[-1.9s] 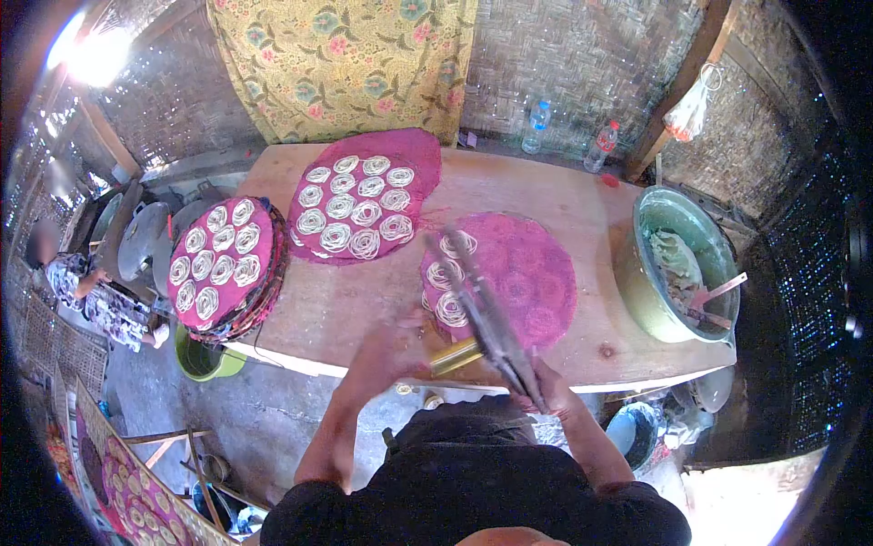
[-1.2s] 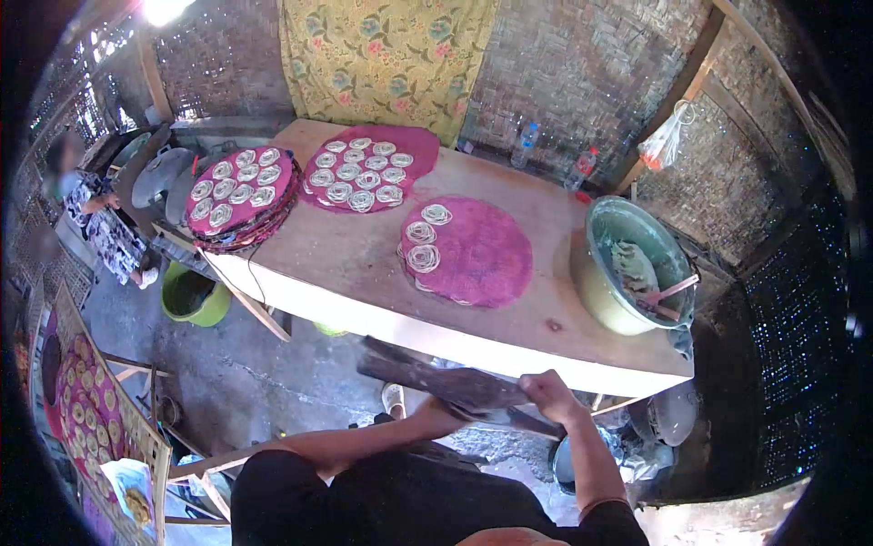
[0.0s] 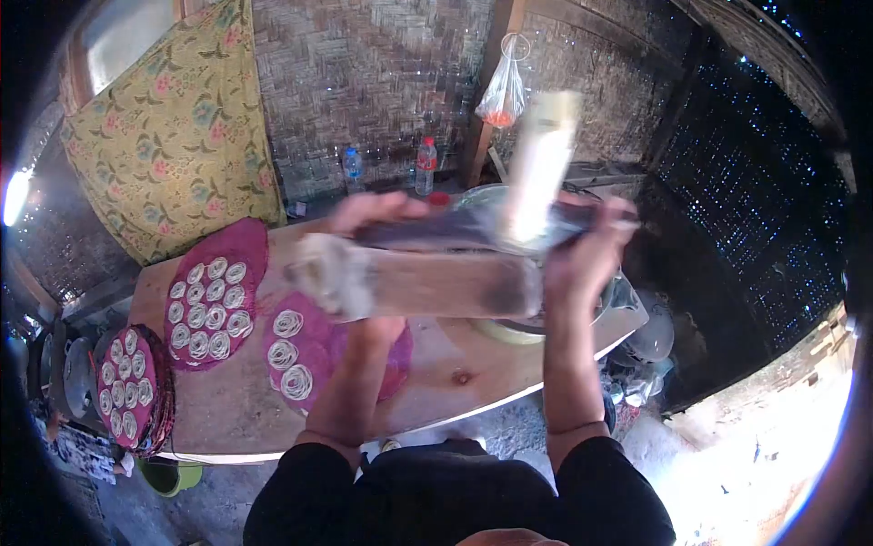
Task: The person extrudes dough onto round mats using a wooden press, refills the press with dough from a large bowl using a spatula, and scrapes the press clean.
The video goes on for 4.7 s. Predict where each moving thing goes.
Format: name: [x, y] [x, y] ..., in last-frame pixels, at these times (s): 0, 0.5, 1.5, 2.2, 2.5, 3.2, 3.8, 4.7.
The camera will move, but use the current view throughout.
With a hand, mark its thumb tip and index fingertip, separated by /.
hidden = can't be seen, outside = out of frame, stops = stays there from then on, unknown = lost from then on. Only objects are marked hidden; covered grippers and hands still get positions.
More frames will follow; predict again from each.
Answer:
wooden press base with brass barrel: [430, 284] [300, 245] [499, 188] [497, 180] [443, 182] [281, 248] [272, 377] [301, 371]
wooden press plunger with crossbar: [518, 221] [349, 264] [452, 252] [425, 233] [380, 245] [409, 344] [307, 341] [326, 322]
wooden spatula: [560, 300] [550, 299] [573, 212] [530, 203] [546, 194] [557, 293] stops
left hand: [348, 254]/[376, 209] [330, 253]/[307, 240] [501, 176]/[498, 174] [483, 160]/[476, 153] [445, 189]/[431, 163] [294, 262]/[304, 259] [297, 388]/[288, 361] [188, 337]/[219, 283]
right hand: [617, 202]/[606, 203] [568, 291]/[568, 290] [611, 238]/[603, 216] [555, 244]/[546, 218] [580, 243]/[569, 219] [413, 288]/[364, 335] [314, 399]/[295, 309] [359, 352]/[339, 406]

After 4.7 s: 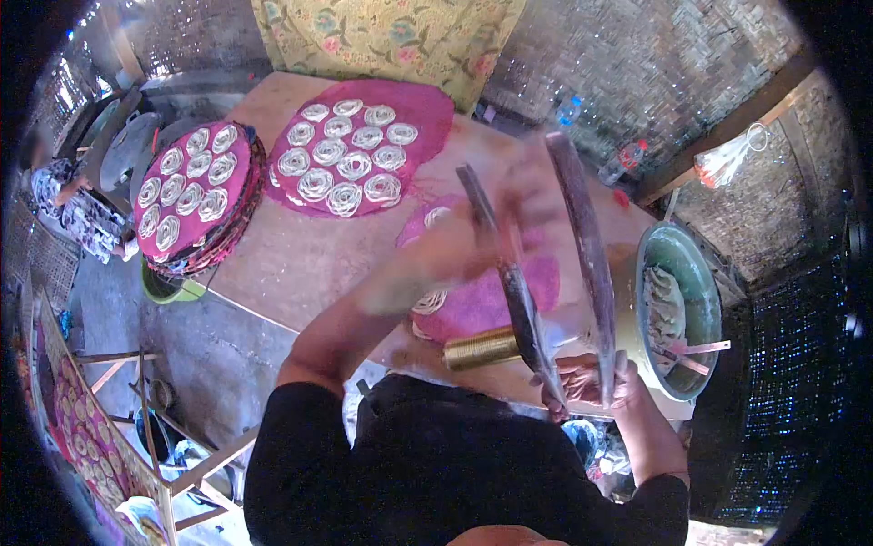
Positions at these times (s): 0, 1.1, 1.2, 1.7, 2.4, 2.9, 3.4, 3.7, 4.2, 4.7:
wooden press base with brass barrel: [522, 321] [489, 293] [483, 298] [508, 297] [463, 257] [349, 295] [303, 320] [303, 315] [306, 310] [353, 323]
wooden press plunger with crossbar: [597, 293] [513, 274] [505, 279] [527, 285] [480, 238] [357, 278] [329, 311] [331, 306] [336, 303] [365, 310]
left hand: [519, 237]/[560, 180] [405, 165]/[436, 179] [396, 166]/[428, 182] [434, 181]/[451, 197] [352, 168]/[369, 181] [133, 228]/[197, 262] [162, 248]/[260, 293] [168, 240]/[262, 284] [174, 232]/[262, 277] [169, 191]/[232, 266]
right hand: [631, 352]/[539, 379] [550, 304]/[544, 340] [542, 310]/[535, 349] [583, 299]/[538, 324] [482, 306]/[468, 304] [471, 306]/[465, 294] [470, 317]/[460, 305] [485, 352]/[481, 342] [496, 341]/[488, 331] [498, 330]/[499, 318]

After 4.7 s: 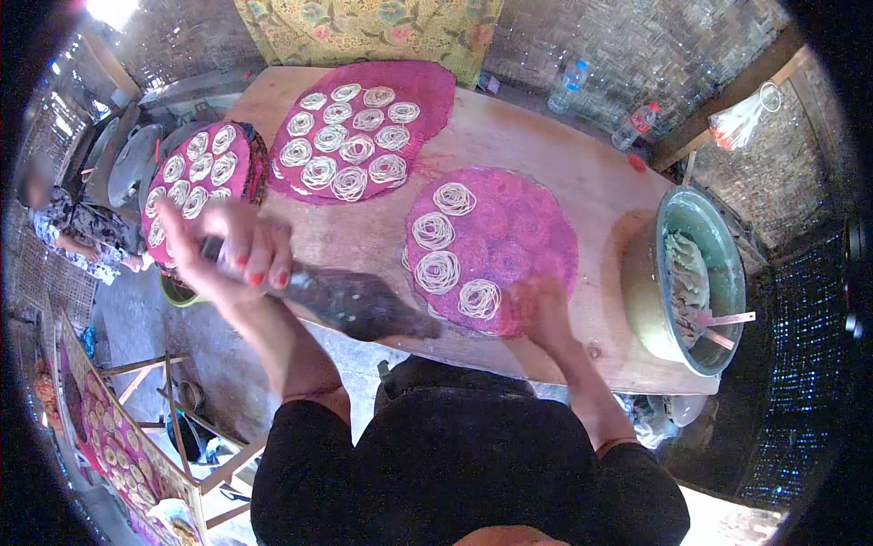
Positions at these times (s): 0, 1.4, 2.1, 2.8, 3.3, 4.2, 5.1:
wooden press base with brass barrel: [348, 314] [502, 234] [477, 210] [468, 213] [508, 194] [528, 184] [450, 142]
wooden press plunger with crossbar: [360, 300] [516, 219] [486, 195] [478, 197] [515, 180] [536, 169] [460, 128]
left hand: [151, 204]/[221, 268] [397, 132]/[422, 145] [376, 124]/[392, 142] [354, 99]/[370, 126] [405, 116]/[434, 129] [431, 108]/[452, 122] [314, 90]/[349, 104]
right hand: [515, 307]/[515, 295] [562, 235]/[570, 283] [528, 203]/[486, 224] [478, 280]/[466, 249] [546, 178]/[551, 227] [568, 177]/[584, 218] [508, 214]/[493, 188]

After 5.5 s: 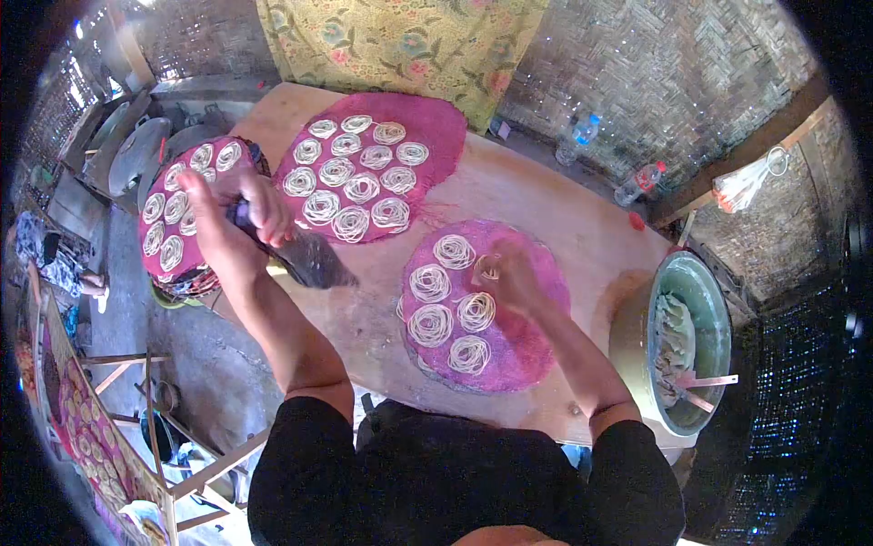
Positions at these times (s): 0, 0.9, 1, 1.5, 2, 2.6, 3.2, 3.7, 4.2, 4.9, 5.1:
wooden press base with brass barrel: [289, 262] [276, 299] [282, 310] [451, 354] [548, 411] [614, 301] [715, 312] [683, 308] [682, 308] [698, 323] [689, 315]
wooden press plunger with crossbar: [311, 257] [293, 293] [295, 301] [460, 336] [575, 452] [778, 396] [681, 379] [660, 403] [657, 402] [637, 356] [591, 337]
wooden spatula: [693, 399] [693, 399] [693, 399] [693, 399] [693, 399] [693, 399] [689, 393] [674, 380] [680, 382] [737, 383] [767, 353]
left hand: [173, 180]/[250, 218] [193, 209]/[249, 249] [168, 232]/[229, 271] [458, 374]/[452, 330] [550, 400]/[554, 369] [626, 342]/[640, 309] [717, 331]/[704, 303] [684, 314]/[676, 321] [684, 316]/[675, 322] [693, 338]/[707, 302] [682, 331]/[705, 297]
right hand: [481, 275]/[485, 276] [483, 326]/[477, 317] [494, 333]/[487, 318] [498, 387]/[506, 367] [595, 449]/[593, 406] [829, 372]/[828, 367] [697, 401]/[696, 399] [683, 391]/[680, 386] [686, 390]/[681, 386] [753, 395]/[739, 382] [774, 356]/[774, 336]

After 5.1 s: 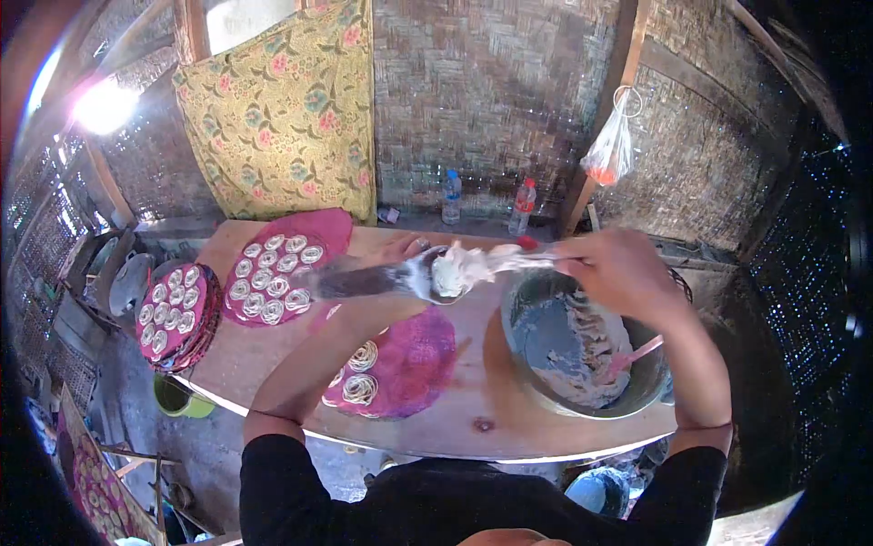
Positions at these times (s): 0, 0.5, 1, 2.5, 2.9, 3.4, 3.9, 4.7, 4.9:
wooden press base with brass barrel: [434, 276] [332, 263] [253, 260] [326, 234] [294, 233] [294, 227] [313, 313] [338, 306] [319, 270]
wooden press plunger with crossbar: [318, 308] [255, 296] [203, 300] [255, 273] [290, 296] [350, 331] [355, 303] [374, 281] [340, 238]
wooden spatula: [518, 259] [377, 296] [304, 281] [348, 267] [561, 356] [579, 393] stops
left hand: [443, 293]/[441, 254] [345, 279]/[344, 260] [271, 281]/[277, 253] [332, 244]/[320, 222] [303, 226]/[293, 209] [304, 237]/[317, 233] [328, 330]/[330, 310] [303, 293]/[326, 254] [262, 173]/[304, 164]
right hand: [567, 261]/[558, 242] [435, 330]/[405, 295] [350, 308]/[333, 287] [360, 319]/[361, 284] [560, 349]/[563, 336] [382, 308]/[330, 316] [329, 341]/[367, 275] [383, 299]/[366, 349] [408, 265]/[369, 322]

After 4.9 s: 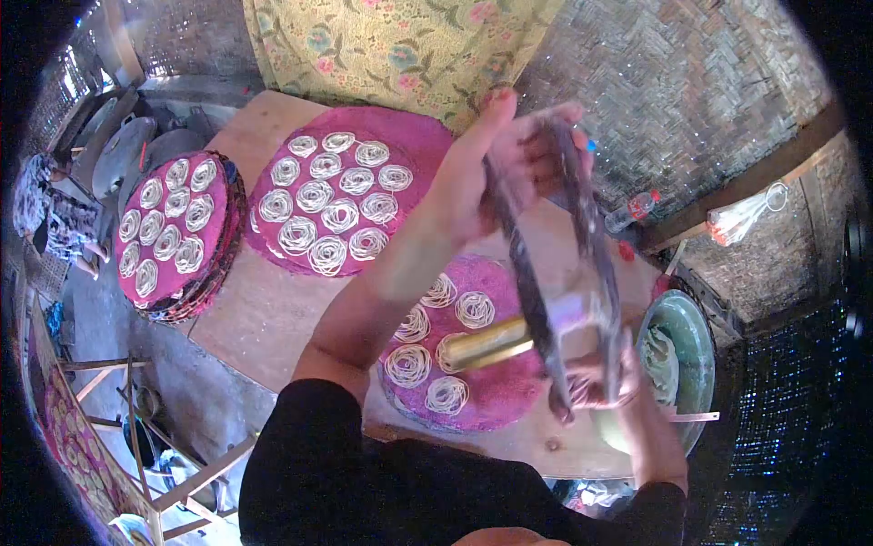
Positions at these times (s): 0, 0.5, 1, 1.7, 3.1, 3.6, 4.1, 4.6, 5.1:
wooden press base with brass barrel: [537, 321] [494, 250] [507, 238] [523, 246] [589, 269] [575, 376] [584, 379] [577, 382] [573, 401]
wooden press plunger with crossbar: [600, 293] [515, 228] [530, 218] [545, 229] [623, 269] [603, 377] [612, 380] [607, 383] [605, 400]
left hand: [488, 81]/[563, 106] [428, 148]/[454, 156] [425, 132]/[452, 138] [465, 133]/[493, 143] [460, 249]/[458, 221] [464, 253]/[466, 250] [459, 255]/[457, 248] [445, 256]/[457, 249] [526, 258]/[530, 227]
right hand: [627, 332]/[548, 380] [549, 243]/[531, 280] [566, 236]/[557, 284] [575, 264]/[560, 292] [635, 319]/[602, 327] [603, 417]/[554, 422] [607, 420]/[561, 418] [606, 424]/[555, 423] [607, 441]/[552, 439]

